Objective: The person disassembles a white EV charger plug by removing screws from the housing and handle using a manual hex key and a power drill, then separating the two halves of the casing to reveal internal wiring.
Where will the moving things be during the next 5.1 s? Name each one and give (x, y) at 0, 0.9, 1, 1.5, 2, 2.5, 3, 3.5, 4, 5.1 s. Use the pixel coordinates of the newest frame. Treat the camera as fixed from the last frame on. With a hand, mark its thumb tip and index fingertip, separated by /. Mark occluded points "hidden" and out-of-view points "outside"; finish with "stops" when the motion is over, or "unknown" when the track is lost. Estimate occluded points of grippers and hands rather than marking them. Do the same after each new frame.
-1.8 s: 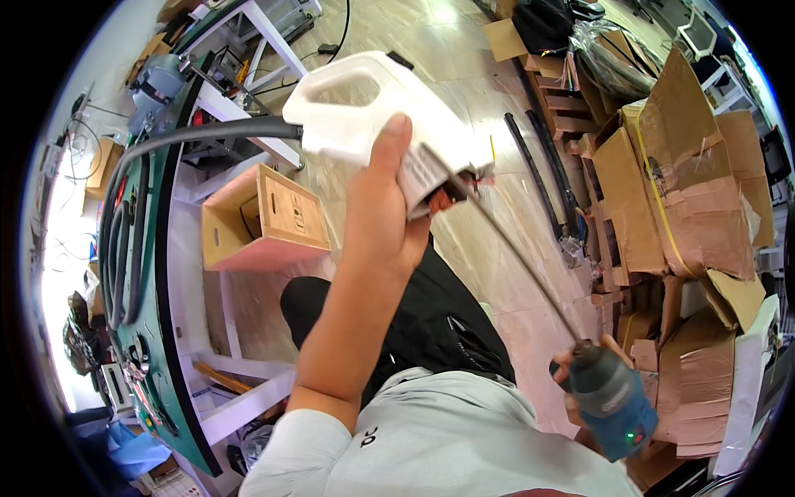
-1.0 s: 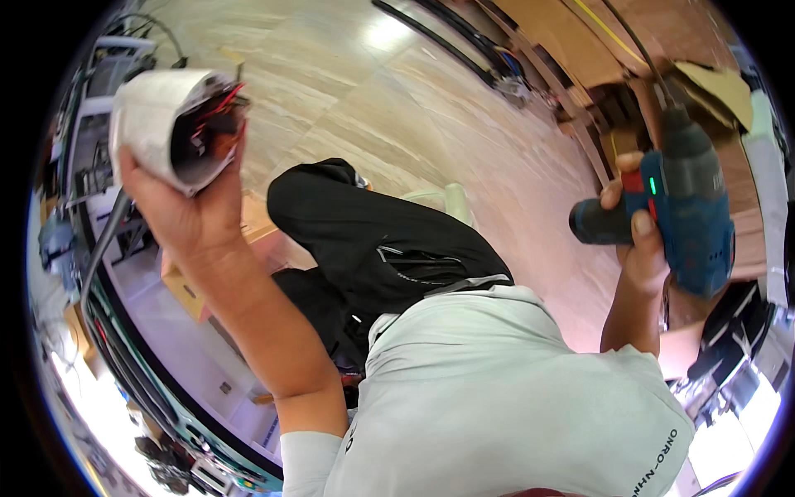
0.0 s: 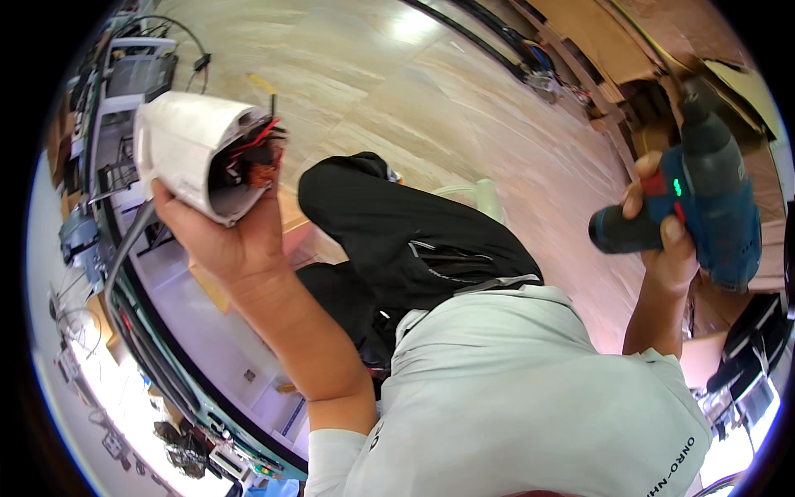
white EV charger plug with black cable: (201, 149) (157, 152) (158, 152) (159, 152) (177, 140) (172, 145) (186, 127) (231, 141) (343, 96) (278, 147)
blue cordless drill with long bit: (706, 205) (646, 254) (644, 251) (642, 253) (631, 309) (642, 285) (662, 269) (603, 176) (190, 412) (164, 372)
left hand: (163, 176)/(190, 120) (115, 196)/(145, 121) (115, 198)/(144, 121) (116, 195)/(143, 122) (132, 180)/(166, 112) (131, 181)/(160, 112) (144, 155)/(171, 99) (215, 164)/(249, 115) (267, 115)/(304, 96) (282, 171)/(300, 141)
right hand: (670, 227)/(670, 143) (584, 302)/(568, 226) (584, 297)/(567, 226) (588, 270)/(564, 247) (603, 217)/(589, 266) (598, 213)/(591, 247) (607, 247)/(596, 202) (565, 189)/(555, 121) (183, 372)/(155, 397) (119, 360)/(108, 352)

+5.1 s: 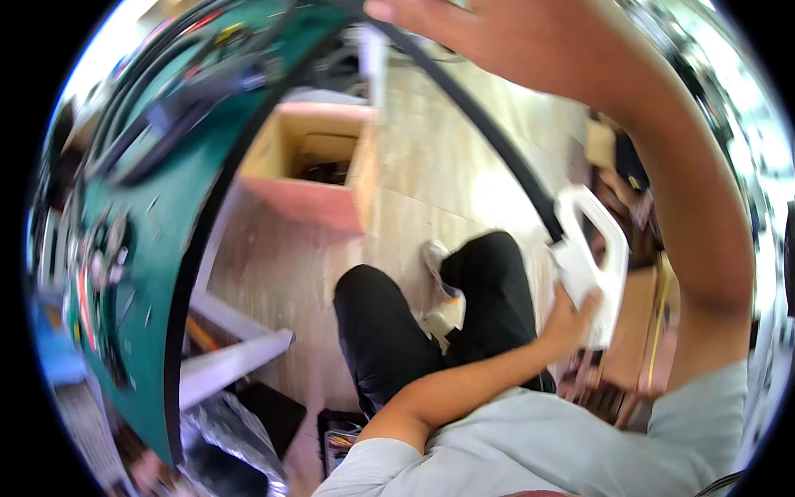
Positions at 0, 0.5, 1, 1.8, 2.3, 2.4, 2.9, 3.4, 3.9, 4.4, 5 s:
white EV charger plug with black cable: (589, 267) (594, 264) (575, 242) (544, 189) (489, 180) (477, 176) (463, 155) (469, 155) (462, 230) (423, 244) (393, 220)
left hand: (597, 289)/(579, 271) (586, 265)/(582, 264) (584, 240)/(587, 243) (563, 191)/(565, 198) (512, 185)/(507, 188) (505, 182)/(499, 185) (508, 173)/(487, 185) (518, 172)/(494, 182) (472, 235)/(462, 237) (425, 259)/(413, 256) (407, 295)/(428, 280)
right hand: (407, 11)/outside (627, 338)/(630, 327) (600, 317)/(602, 312) (583, 373)/(576, 370) (595, 368)/(594, 365) (590, 357)/(586, 355) (541, 381)/(544, 382) (530, 368)/(525, 374) (606, 343)/(599, 344) (590, 323)/(590, 314) (433, 349)/(416, 307)

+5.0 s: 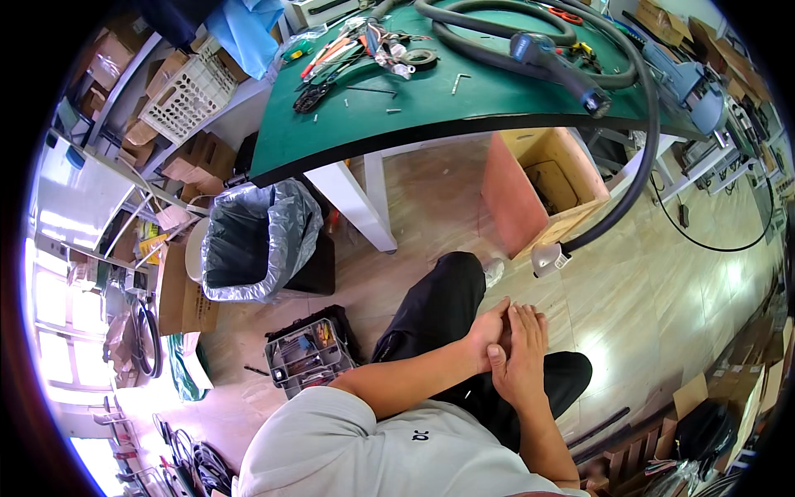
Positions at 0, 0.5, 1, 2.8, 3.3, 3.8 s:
left hand: (514, 304)/(534, 311) (355, 131)/(370, 116) (307, 89)/(314, 74) unknown
right hand: (498, 342)/(520, 310) (529, 328)/(538, 317) (532, 334)/(538, 325) (514, 324)/(516, 322) (521, 323)/(521, 322) (535, 204)/(549, 193)

